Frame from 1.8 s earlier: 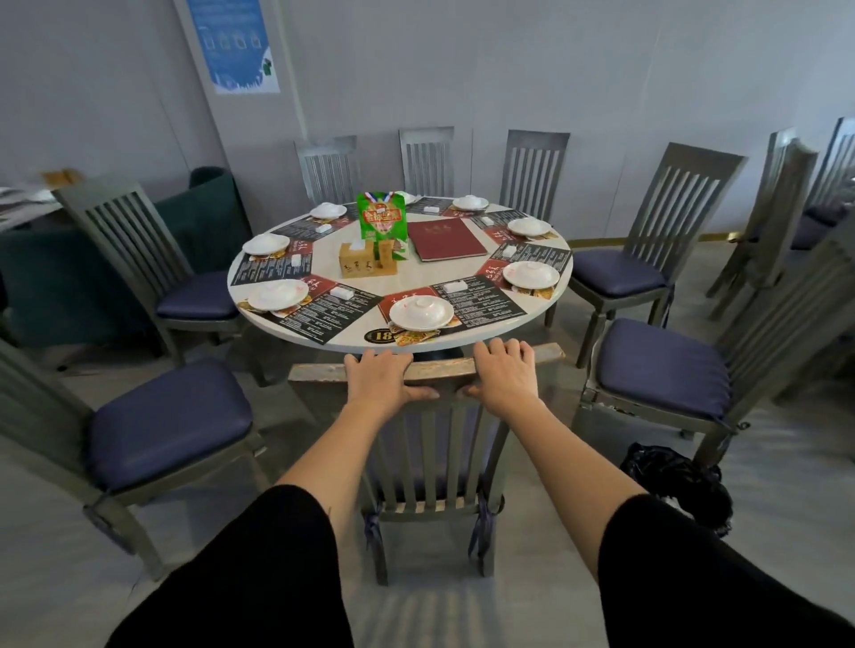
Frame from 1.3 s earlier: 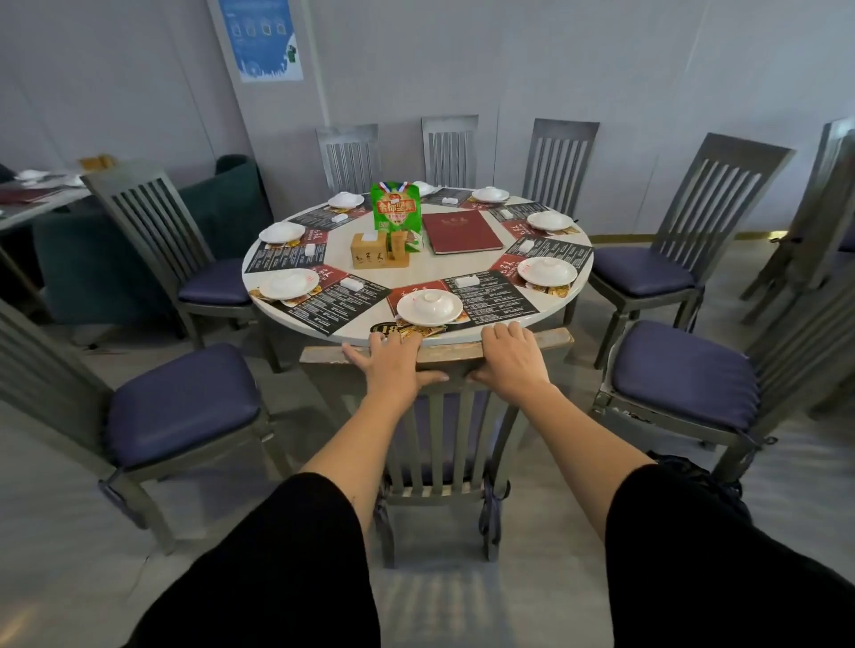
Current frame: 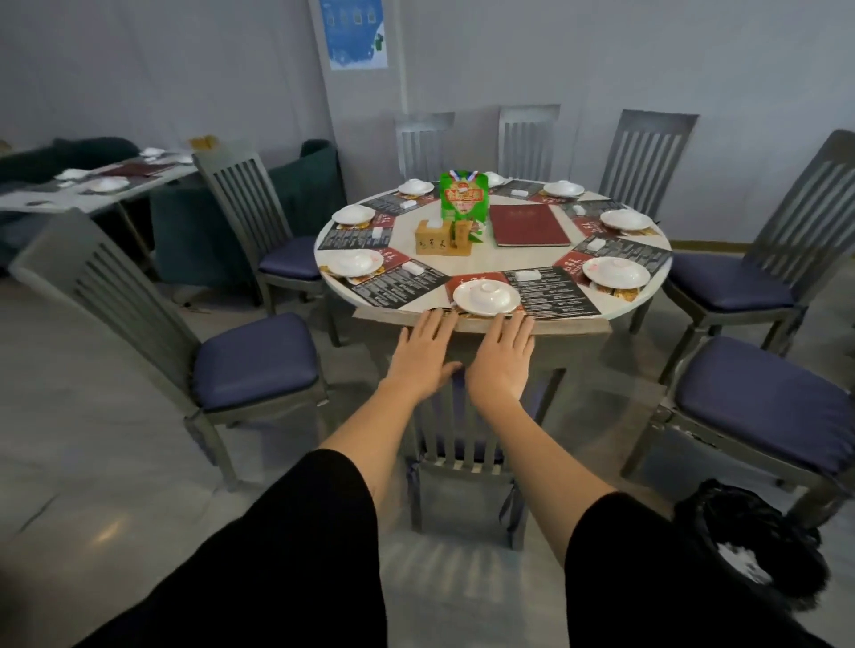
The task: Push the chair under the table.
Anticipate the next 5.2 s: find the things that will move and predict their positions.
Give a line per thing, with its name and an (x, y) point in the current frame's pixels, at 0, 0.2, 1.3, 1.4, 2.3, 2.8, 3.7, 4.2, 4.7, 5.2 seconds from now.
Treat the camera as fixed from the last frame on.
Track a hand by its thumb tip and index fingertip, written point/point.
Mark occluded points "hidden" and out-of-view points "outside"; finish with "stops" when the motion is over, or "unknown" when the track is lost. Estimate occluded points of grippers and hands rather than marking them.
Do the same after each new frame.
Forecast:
gray slatted chair with purple cushion: (474, 408) (487, 427) stops
gray slatted chair with purple cushion: (200, 361) (200, 361) (200, 361) (200, 361) (215, 356) (217, 359) (308, 337) (328, 331) (325, 331) (313, 339)
left hand: (457, 360)/(452, 310) (366, 384)/(365, 328) (2, 229)/(35, 193) (11, 228)/(44, 196) (55, 251)/(63, 233) (68, 249)/(70, 228) (179, 232)/(188, 214) (201, 226)/(213, 212) (198, 224)/(211, 216) (176, 230)/(188, 222)
right hand: (479, 357)/(505, 311) (380, 374)/(403, 317) (58, 227)/(75, 195) (42, 232)/(63, 201) (51, 262)/(58, 237) (59, 262)/(57, 240) (184, 243)/(195, 224) (204, 228)/(228, 225) (200, 226)/(225, 227) (176, 232)/(196, 236)

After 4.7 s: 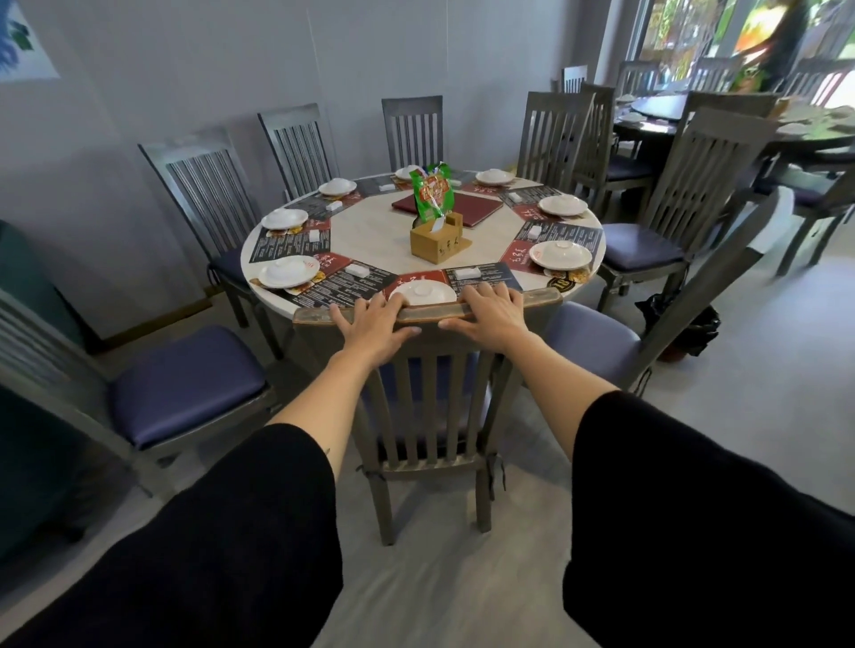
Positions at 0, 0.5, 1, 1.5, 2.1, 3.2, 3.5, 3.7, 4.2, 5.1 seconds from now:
gray slatted chair with purple cushion: (427, 401) (431, 421) (434, 428) (433, 416) (419, 418) (261, 393) stops
gray slatted chair with purple cushion: (127, 394) (127, 394) (127, 394) (127, 394) (127, 394) (127, 394) (127, 394) (127, 394) (134, 372) (172, 401)
left hand: (420, 324)/(406, 306) (420, 349)/(412, 329) (420, 350)/(410, 330) (429, 332)/(410, 320) (344, 336)/(326, 293) outside outside outside outside outside
right hand: (441, 320)/(461, 302) (442, 347)/(466, 332) (442, 345)/(467, 330) (441, 333)/(468, 312) (371, 346)/(389, 325) outside outside outside outside outside

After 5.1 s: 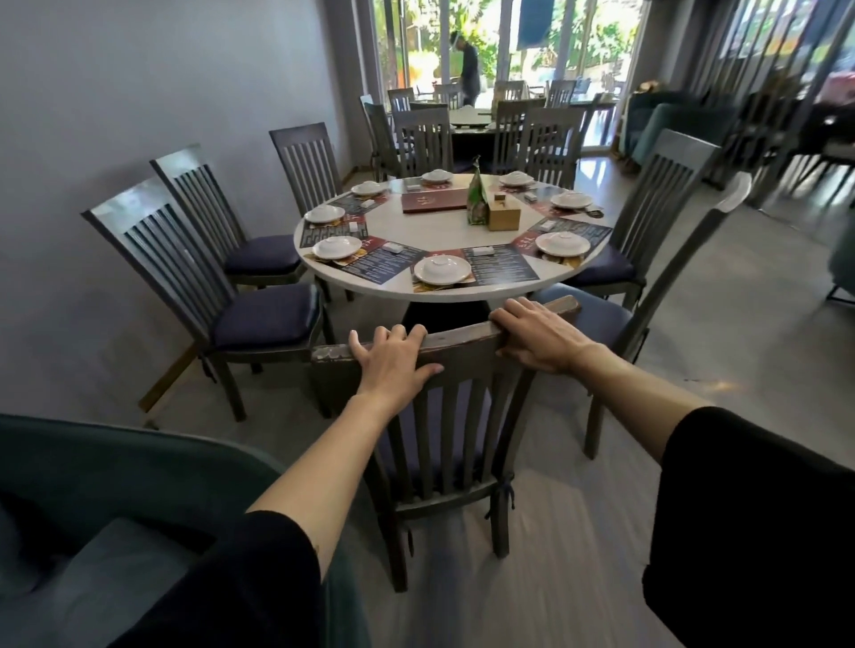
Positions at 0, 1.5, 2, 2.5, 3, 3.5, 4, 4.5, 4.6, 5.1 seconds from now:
gray slatted chair with purple cushion: (441, 428) (437, 370) (435, 369) (435, 365) (430, 364) (431, 370) (445, 378) stops
left hand: (440, 362)/(425, 334) (431, 274)/(404, 278) (426, 279)/(406, 266) (426, 276)/(409, 261) (413, 275)/(397, 262) (415, 281)/(398, 269) (352, 247)/(351, 216) (236, 251)/(233, 219) (210, 240)/(211, 209) (116, 193)/(140, 175)
right hand: (495, 354)/(489, 320) (470, 269)/(472, 268) (461, 285)/(467, 267) (462, 282)/(465, 257) (448, 282)/(455, 259) (448, 287)/(457, 261) (365, 241)/(365, 215) (251, 239)/(253, 210) (232, 231)/(237, 203) (162, 205)/(175, 184)

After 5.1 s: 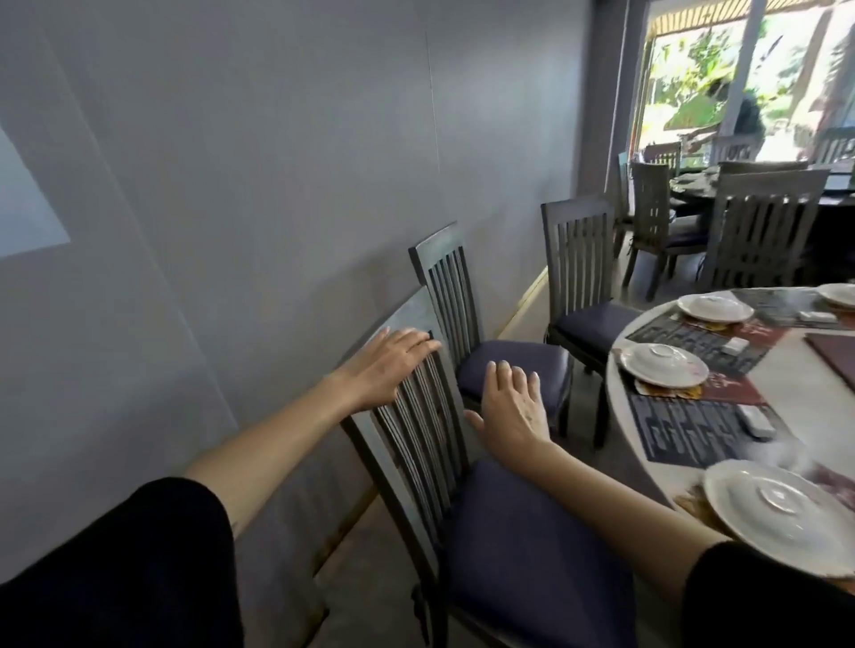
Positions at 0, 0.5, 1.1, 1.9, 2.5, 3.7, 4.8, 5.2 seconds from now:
gray slatted chair with purple cushion: (468, 521) (468, 521) (457, 483) (467, 531) (484, 584) (508, 596) (498, 574) (490, 577)
left hand: (389, 368)/(438, 334) (361, 321)/(404, 318) (359, 360)/(371, 346) (376, 435)/(395, 412) (406, 501)/(439, 482) (445, 514)/(477, 479) (471, 491)/(502, 463) (474, 503)/(503, 473)
right hand: (464, 407)/(495, 356) (362, 342)/(403, 320) (340, 361)/(367, 345) (367, 486)/(391, 452) (394, 511)/(441, 507) (451, 539)/(518, 558) (479, 512)/(533, 538) (477, 522)/(537, 553)

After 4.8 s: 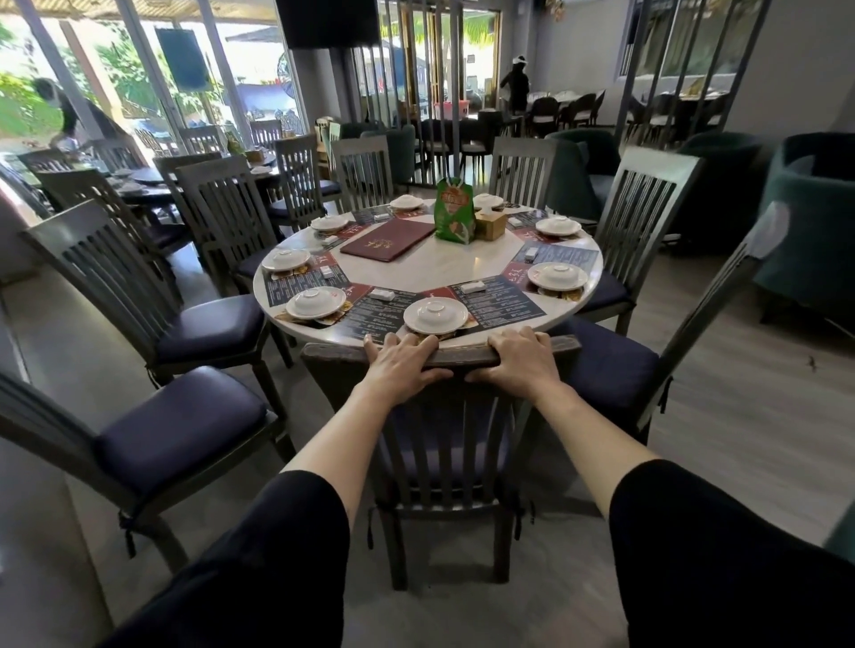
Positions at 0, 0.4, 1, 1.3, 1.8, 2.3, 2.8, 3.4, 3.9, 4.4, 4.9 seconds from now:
gray slatted chair with purple cushion: (127, 441) (127, 441) (127, 441) (127, 441) (127, 441) (127, 441) (127, 441) (127, 441) (127, 441) (122, 430) (141, 409)
left hand: (451, 369)/(433, 350) (461, 369)/(442, 350) (472, 357)/(453, 337) (457, 360)/(439, 336) (459, 359)/(440, 337) (448, 360)/(432, 333) (260, 325)/(248, 278) outside outside outside (5, 348)/outside
right hand: (464, 371)/(486, 351) (474, 372)/(495, 352) (483, 361)/(503, 337) (470, 362)/(488, 333) (471, 361)/(482, 328) (477, 362)/(502, 321) (275, 304)/(294, 260) (2, 331)/(22, 284) outside outside outside

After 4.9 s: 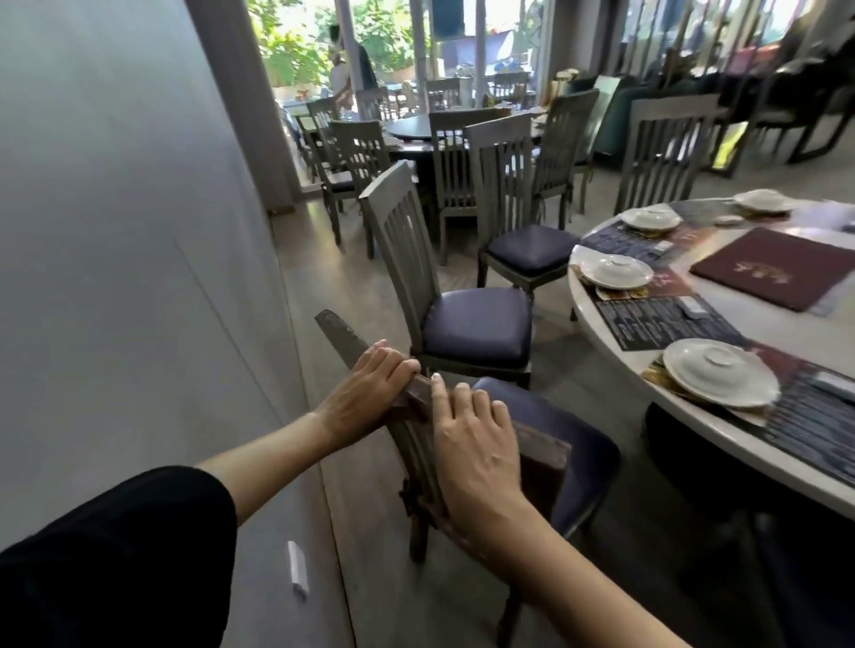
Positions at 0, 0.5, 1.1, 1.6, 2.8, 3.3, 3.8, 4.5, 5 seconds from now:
gray slatted chair with purple cushion: (461, 454) (576, 508) (549, 532) (572, 508) (569, 503) (566, 488) (555, 469) (555, 469) hidden
left hand: (425, 410)/(417, 368) (655, 478)/(623, 428) (582, 487)/(561, 443) (609, 447)/(585, 412) (596, 428)/(560, 388) (580, 411)/(559, 365) (519, 387)/(536, 326) (403, 244)/(411, 210) (346, 182)/(364, 159)
right hand: (439, 432)/(439, 366) (676, 489)/(693, 453) (573, 504)/(630, 501) (610, 458)/(660, 448) (603, 456)/(628, 423) (582, 431)/(611, 400) (529, 358)/(572, 308) (411, 225)/(422, 188) (355, 174)/(373, 151)

